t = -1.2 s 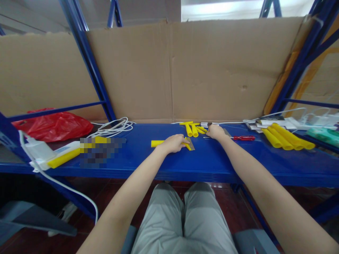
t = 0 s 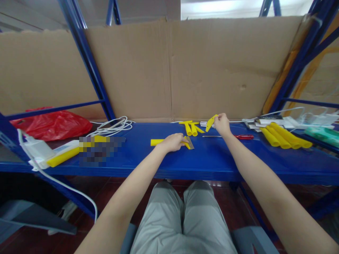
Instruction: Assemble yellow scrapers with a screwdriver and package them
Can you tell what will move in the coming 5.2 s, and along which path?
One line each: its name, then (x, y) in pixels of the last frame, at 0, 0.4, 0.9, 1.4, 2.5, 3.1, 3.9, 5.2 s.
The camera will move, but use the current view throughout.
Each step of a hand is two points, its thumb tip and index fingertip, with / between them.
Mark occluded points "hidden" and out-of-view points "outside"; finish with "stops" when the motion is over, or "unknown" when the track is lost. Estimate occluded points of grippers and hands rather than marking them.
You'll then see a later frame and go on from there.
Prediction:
yellow scraper clamp plate: (211, 123) (195, 133) (193, 145) (193, 145) (190, 144) (189, 143) (187, 142) (189, 137)
right hand: (216, 117)/(214, 117) (197, 130)/(196, 128) (191, 139)/(189, 137) (188, 146)/(193, 148) (187, 139)/(187, 143) (188, 139)/(187, 145) (188, 140)/(185, 143) (192, 134)/(191, 135)

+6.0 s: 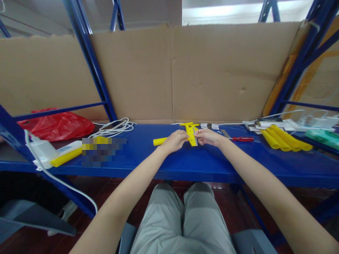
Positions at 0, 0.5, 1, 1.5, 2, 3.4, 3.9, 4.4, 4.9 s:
yellow scraper clamp plate: (191, 137) (191, 138) (192, 138) (192, 140) (193, 141) (194, 144) stops
left hand: (186, 139)/(188, 140) (187, 141)/(192, 138) (186, 140)/(191, 136) (186, 141)/(193, 136) (187, 142)/(193, 138) (189, 144)/(195, 141) stops
right hand: (192, 136)/(194, 135) (191, 136)/(194, 136) (218, 130)/(213, 128) (212, 132)/(206, 131) (211, 133)/(207, 134) (195, 136)/(195, 136) stops

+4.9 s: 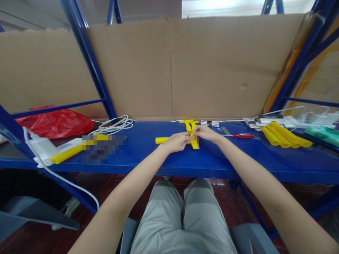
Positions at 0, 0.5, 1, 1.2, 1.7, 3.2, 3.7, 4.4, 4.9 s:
yellow scraper clamp plate: (194, 142) (194, 140) (194, 139) (192, 137) (191, 137) (185, 130) stops
left hand: (189, 142)/(195, 139) (189, 141)/(194, 137) (189, 140)/(194, 137) (188, 138)/(192, 136) (186, 138)/(190, 134) (178, 132)/(184, 127) stops
right hand: (195, 134)/(194, 134) (193, 133)/(192, 134) (193, 130)/(193, 129) (192, 132)/(191, 131) (190, 136)/(188, 135) (223, 128)/(224, 126) (224, 131)/(219, 129) (222, 131)/(219, 130) (220, 130)/(220, 131)

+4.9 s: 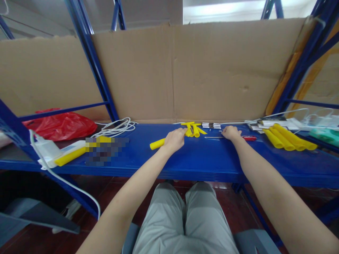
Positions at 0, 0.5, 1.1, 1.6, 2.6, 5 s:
yellow T-shaped scraper: (161, 143) (161, 143) (160, 144) (166, 129) (180, 149) (180, 150)
yellow scraper clamp plate: (189, 132) (188, 132) (184, 130) (171, 112) (188, 134) (187, 134)
left hand: (181, 135)/(187, 130) (182, 135)/(187, 130) (182, 131)/(185, 127) (175, 117)/(175, 119) (189, 138)/(191, 136) (191, 138)/(193, 136)
right hand: (222, 132)/(222, 133) (220, 126)/(219, 126) (202, 123)/(203, 125) (200, 124)/(201, 126) (195, 130)/(197, 133) (191, 136)/(195, 133)

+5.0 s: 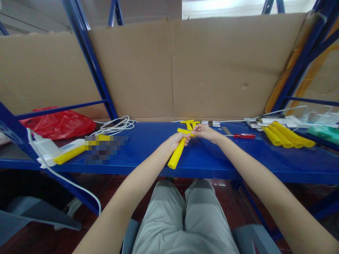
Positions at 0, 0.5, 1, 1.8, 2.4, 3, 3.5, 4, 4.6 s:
yellow T-shaped scraper: (179, 148) (179, 148) (179, 148) (179, 148) (179, 148) (180, 147) (179, 148) (179, 147) (159, 137)
yellow scraper clamp plate: (186, 132) (185, 131) (185, 131) (186, 131) (186, 131) (186, 131) (185, 131) (185, 131) (161, 123)
red-handled screwdriver: (235, 136) (235, 136) (235, 136) (235, 136) (235, 137) (235, 137) (229, 118) (228, 113) (214, 120)
left hand: (190, 136)/(193, 134) (192, 136)/(191, 134) (191, 135)/(190, 133) (189, 135)/(191, 132) (191, 134)/(190, 133) (189, 135)/(189, 133) (188, 135)/(190, 133) (188, 135)/(189, 133) (166, 126)/(166, 122)
right hand: (190, 134)/(194, 131) (189, 134)/(192, 132) (190, 131)/(192, 131) (208, 121)/(207, 120) unknown

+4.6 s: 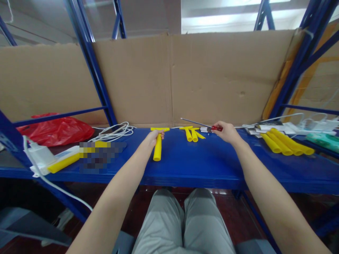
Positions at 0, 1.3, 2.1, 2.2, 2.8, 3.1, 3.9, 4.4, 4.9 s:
yellow T-shaped scraper: (158, 144) (162, 151) (163, 151) (163, 151) (160, 151) stops
yellow scraper clamp plate: (160, 129) (169, 137) stops
red-handled screwdriver: (213, 127) (206, 136) (206, 134) (205, 134) (203, 138) (203, 138) (203, 140) stops
left hand: (165, 132)/(165, 129) (172, 141)/(174, 138) (171, 141)/(173, 140) (171, 141)/(172, 139) (170, 141)/(170, 142) (170, 142)/(170, 142) (169, 144)/(169, 144) stops
right hand: (212, 130)/(213, 129) (208, 137)/(206, 137) (208, 134)/(205, 135) (208, 134)/(205, 135) (204, 137)/(202, 137) (204, 139)/(203, 137) (203, 142)/(205, 141) stops

